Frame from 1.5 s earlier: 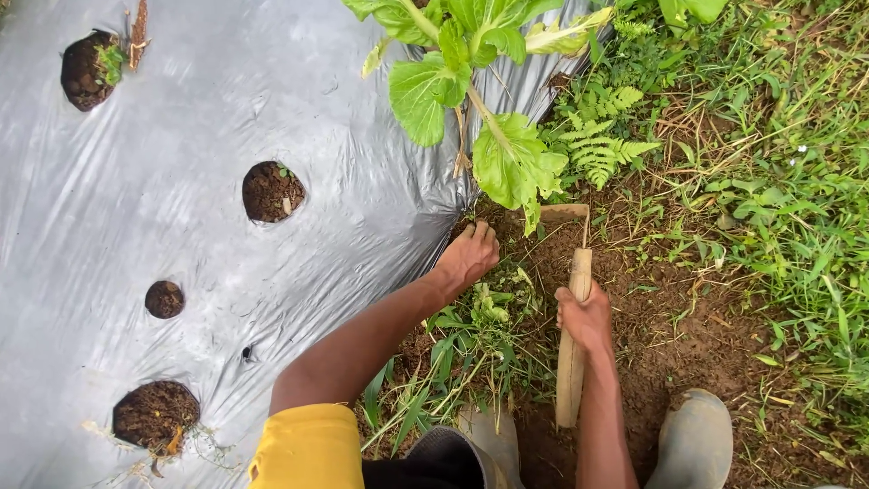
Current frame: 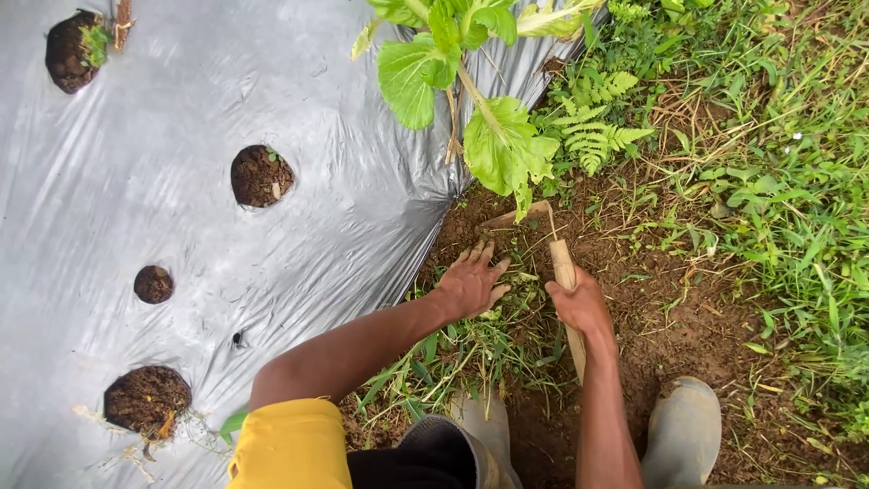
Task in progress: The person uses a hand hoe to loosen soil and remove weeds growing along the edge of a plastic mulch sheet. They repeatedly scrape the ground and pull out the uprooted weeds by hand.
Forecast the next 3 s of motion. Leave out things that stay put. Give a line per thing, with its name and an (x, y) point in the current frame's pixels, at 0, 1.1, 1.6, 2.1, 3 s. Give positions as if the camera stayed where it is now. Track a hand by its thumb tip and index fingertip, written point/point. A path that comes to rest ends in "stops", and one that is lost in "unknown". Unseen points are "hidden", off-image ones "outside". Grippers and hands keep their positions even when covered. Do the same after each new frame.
hand hoe with wooden handle: (566, 281) (578, 299) (568, 317) (554, 333) (560, 355)
pile of uprooted weeds: (472, 342) (469, 336) (469, 331) (478, 330) (473, 325)
left hand: (509, 285)/(509, 264) (516, 234)/(510, 218) (516, 271)/(522, 236) (471, 300)/(448, 288) (448, 379)/(399, 368)
right hand: (549, 289)/(560, 276) (563, 297)/(574, 289) (549, 316)/(557, 314) (545, 312)/(542, 319) (552, 333)/(555, 330)

